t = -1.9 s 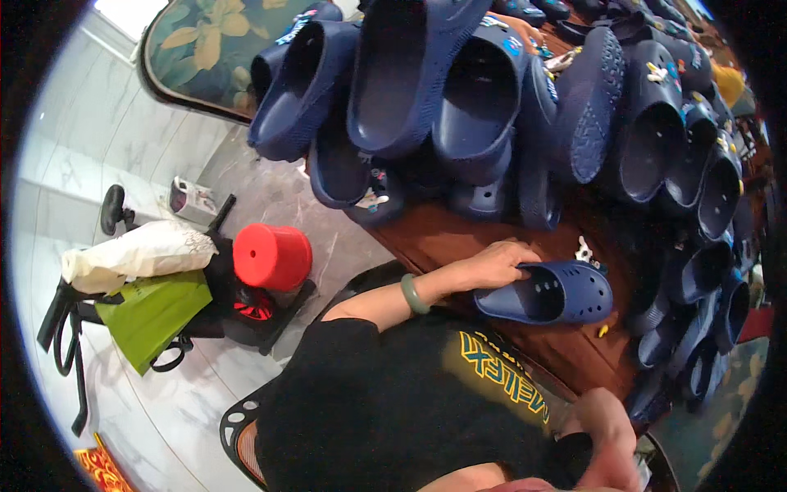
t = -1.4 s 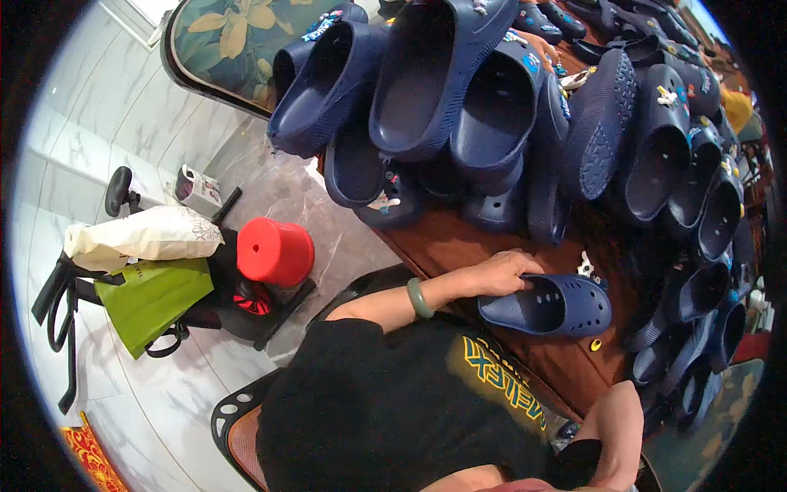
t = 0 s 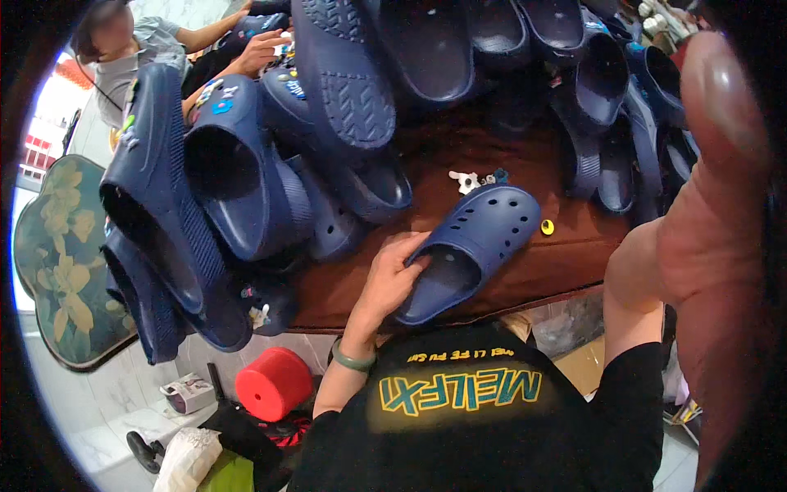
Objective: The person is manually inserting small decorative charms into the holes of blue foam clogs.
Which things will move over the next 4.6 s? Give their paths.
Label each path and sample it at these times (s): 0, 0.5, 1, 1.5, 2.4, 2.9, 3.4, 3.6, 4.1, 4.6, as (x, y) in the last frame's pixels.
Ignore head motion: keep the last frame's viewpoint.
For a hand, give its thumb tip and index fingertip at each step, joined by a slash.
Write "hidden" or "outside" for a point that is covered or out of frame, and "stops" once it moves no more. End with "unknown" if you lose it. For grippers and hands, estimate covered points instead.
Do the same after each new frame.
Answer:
navy blue foam clog: (470, 252) (470, 258) (468, 261) (473, 258) (451, 268) (455, 247) (448, 246) (446, 243) (442, 237) (448, 245)
white bunny charm: (464, 181) (464, 181) (461, 173) (480, 209) (464, 228) (453, 217) (444, 218) (445, 214) (436, 208) (448, 216)
blue flower charm: (500, 176) (500, 176) (500, 176) (500, 176) (500, 176) (500, 176) (509, 175) (517, 180) (521, 214) (513, 243)
left hand: (427, 261)/(432, 234) (428, 262)/(436, 238) (426, 263)/(434, 239) (441, 279)/(448, 288) (489, 281)/(469, 248) (481, 282)/(475, 263) (469, 278)/(463, 263) (471, 272)/(464, 262) (463, 266)/(461, 250) (472, 274)/(469, 253)
right hand: (705, 289)/(688, 79) (477, 159)/(466, 147) (461, 177)/(458, 160) (488, 209)/(488, 200) (477, 227)/(473, 220) (514, 179)/(512, 174) (505, 181)/(511, 168) (510, 186)/(514, 174) (514, 225)/(517, 209) (521, 243)/(524, 231)

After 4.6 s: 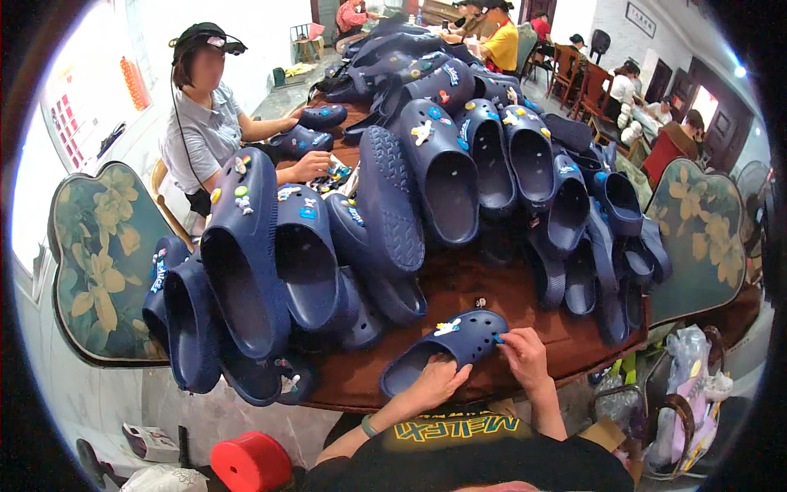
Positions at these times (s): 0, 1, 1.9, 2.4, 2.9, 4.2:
blue flower charm: (497, 338) (473, 317) stops
right hand: (502, 345)/(505, 335) (484, 323)/(479, 313) (474, 322)/(475, 314) (488, 329)/(486, 325) (483, 313)/(478, 308) (481, 356)/(485, 342)

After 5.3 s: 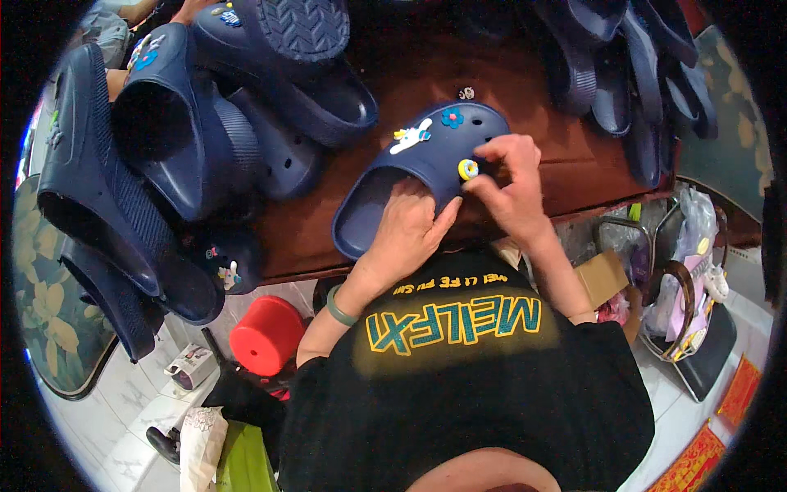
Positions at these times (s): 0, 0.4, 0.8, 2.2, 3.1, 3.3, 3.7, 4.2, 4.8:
navy blue foam clog: (421, 172) (432, 178) (430, 176) (427, 178) (426, 180) (427, 178) (427, 175) (440, 184) (439, 183)
white bunny charm: (411, 135) (428, 142) (425, 140) (427, 140) (425, 143) (425, 140) (423, 140) (423, 163) (430, 155)
blue flower charm: (453, 118) (471, 129) (468, 127) (470, 129) (467, 131) (468, 129) (467, 126) (476, 145) (476, 143)
round yellow charm: (469, 169) (478, 182) (475, 182) (478, 184) (477, 185) (476, 183) (475, 182) (480, 208) (480, 198)
small black and white charm: (466, 92) (469, 93) (516, 150) (497, 162) (501, 161) (500, 160) (498, 159) (512, 178) (498, 171)
left hand: (458, 206)/(444, 191) (460, 216)/(442, 209) (458, 216)/(442, 205) (464, 218)/(440, 217) (461, 218)/(447, 206) (461, 216)/(446, 207) (460, 216)/(446, 201) (455, 236)/(455, 212) (456, 229)/(456, 206)
right hand: (472, 163)/(486, 147) (472, 94)/(464, 79) (519, 144)/(515, 138) (500, 154)/(494, 128) (498, 163)/(497, 124) (495, 159)/(497, 119) (500, 159)/(500, 118) (505, 181)/(524, 127) (496, 166)/(504, 131)

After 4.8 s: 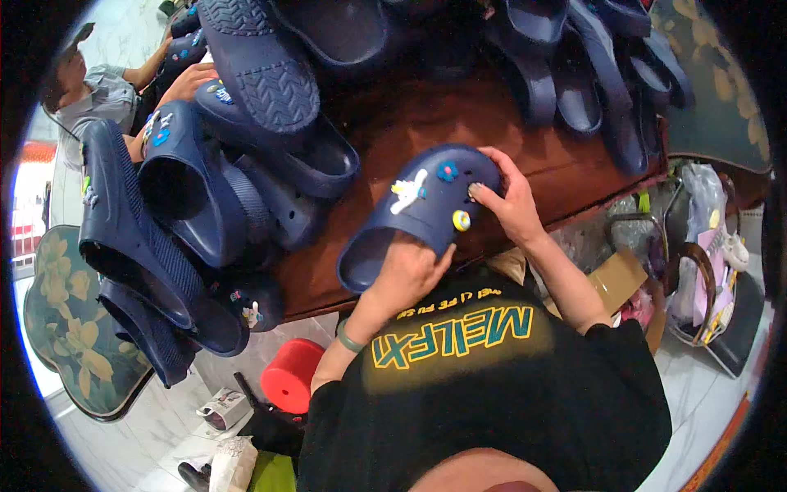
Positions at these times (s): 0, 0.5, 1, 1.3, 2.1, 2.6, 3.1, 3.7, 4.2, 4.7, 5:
navy blue foam clog: (421, 214) (413, 206) (412, 200) (424, 174) (416, 212) (432, 186) (449, 189) (548, 145) outside outside hidden
navy blue foam clog: hidden outside outside outside outside (282, 192) (317, 189) (402, 192) (408, 193) (415, 194) (425, 224)
white bunny charm: (408, 191) (395, 178) (391, 175) (376, 163) (399, 180) (398, 176) (423, 160) (551, 138) outside hidden hidden
blue flower charm: (448, 171) (432, 158) (428, 150) (405, 128) (434, 163) (434, 158) (443, 129) (555, 86) hidden hidden hidden
round yellow charm: (461, 220) (445, 205) (438, 199) (412, 183) (451, 208) hidden hidden (587, 118) outside hidden hidden
small black and white charm: (475, 192) (465, 178) (463, 169) (437, 139) (474, 183) (472, 175) (479, 127) (575, 76) hidden hidden hidden
white bunny charm: hidden hidden outside outside hidden (220, 198) (272, 171) (375, 152) (383, 144) (399, 140) (450, 170)
yellow square charm: hidden hidden outside outside hidden (219, 156) (288, 136) (401, 132) (409, 125) (427, 126) (438, 136)
small pale lavender figure charm: hidden hidden hidden hidden hidden (261, 145) (323, 140) (421, 149) (429, 143) (446, 145) (483, 193)
round yellow charm: hidden hidden outside outside outside (315, 180) (363, 184) (439, 194) (442, 186) (450, 192) (463, 234)
left hand: (447, 253)/(443, 232) (440, 236)/(433, 223) (434, 231)/(433, 213) (415, 221)/(421, 203) (388, 257)/(368, 216) (305, 241)/(279, 218) (316, 239)/(290, 211) (378, 222)/(366, 191) (388, 216)/(383, 185) (385, 222)/(385, 190) (393, 213)/(390, 192)
right hand: (472, 188)/(477, 154) (487, 169)/(481, 156) (497, 170)/(487, 157) (491, 163)/(482, 150) (526, 46)/(526, 8) (410, 252)/(403, 201) (472, 191)/(482, 152) (595, 157)/(597, 112) outside outside (464, 174)/(448, 144)

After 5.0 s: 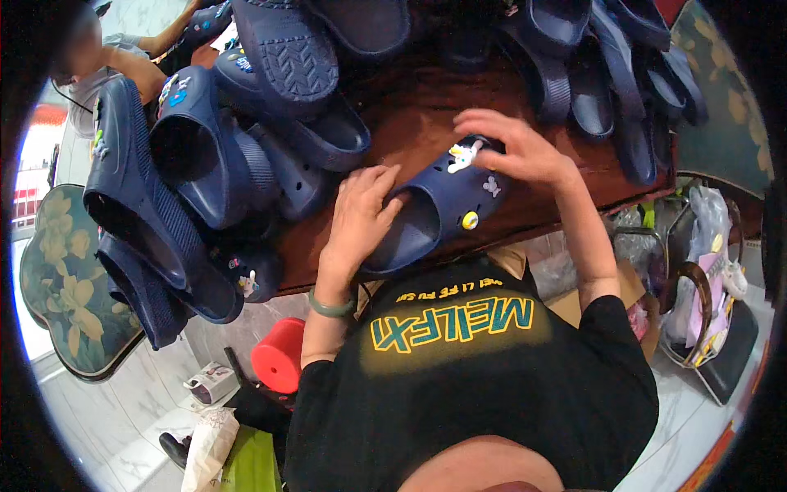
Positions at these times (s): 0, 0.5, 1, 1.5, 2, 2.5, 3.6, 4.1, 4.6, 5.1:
navy blue foam clog: (433, 209) (424, 212) (429, 205) (420, 189) (418, 182) (415, 183) (412, 181) (415, 181) (414, 182) (414, 199)
white bunny charm: (464, 156) (450, 154) (462, 119) (446, 108) stops
yellow square charm: (455, 126) (472, 146) (491, 169) (472, 142) (466, 105) (460, 111) stops
small pale lavender figure charm: (492, 186) (486, 187) (490, 193) (476, 168) (469, 158) (468, 159) hidden (491, 127) stops
round yellow charm: (470, 220) (459, 218) (462, 223) (455, 202) (451, 194) (451, 196) (448, 193) (448, 187) (450, 186) (518, 115)
left hand: (403, 196)/(401, 175) (457, 234)/(437, 220) (459, 239)/(441, 226) (453, 221)/(432, 210) (450, 216)/(426, 214) (451, 216)/(430, 208) (443, 212)/(437, 190) (438, 221)/(436, 205) (440, 221)/(436, 209) (429, 244)/(434, 221)
right hand: (476, 165)/(463, 135) (453, 158)/(449, 147) (468, 121)/(457, 117) (477, 151)/(461, 114) (473, 102)/(459, 109) (460, 163)/(461, 103) (465, 166)/(469, 126) (436, 193)/(431, 156) (437, 191)/(436, 161) (499, 106)/(502, 98)

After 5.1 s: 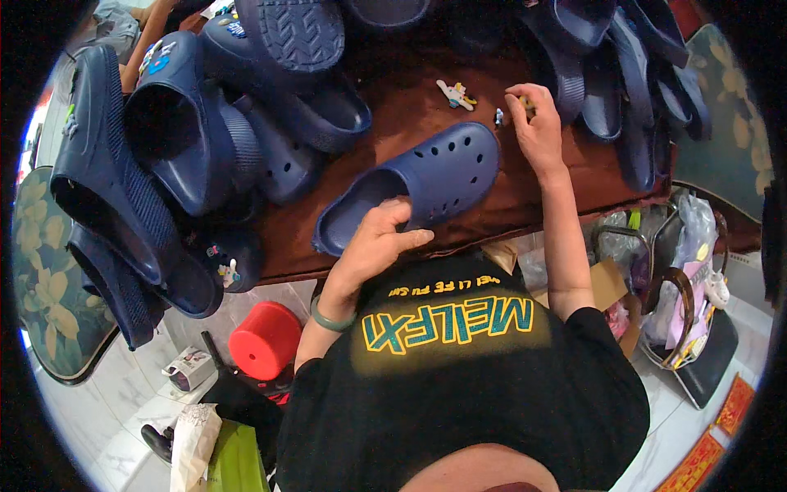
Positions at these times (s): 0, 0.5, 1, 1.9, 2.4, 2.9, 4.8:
navy blue foam clog: (412, 187) (429, 188) (429, 188) (429, 188) (429, 188) (429, 188) (407, 199)
round yellow charm: (529, 108) (499, 73) (499, 73) (499, 73) (499, 73) (499, 73) hidden
left hand: (425, 236)/(431, 212) (381, 268)/(370, 269) unknown
right hand: (509, 97)/(513, 89) (505, 103)/(509, 96) (499, 105)/(505, 98) (503, 104)/(508, 98) (503, 102)/(508, 97) (502, 103)/(507, 98) (464, 95)/(456, 77)

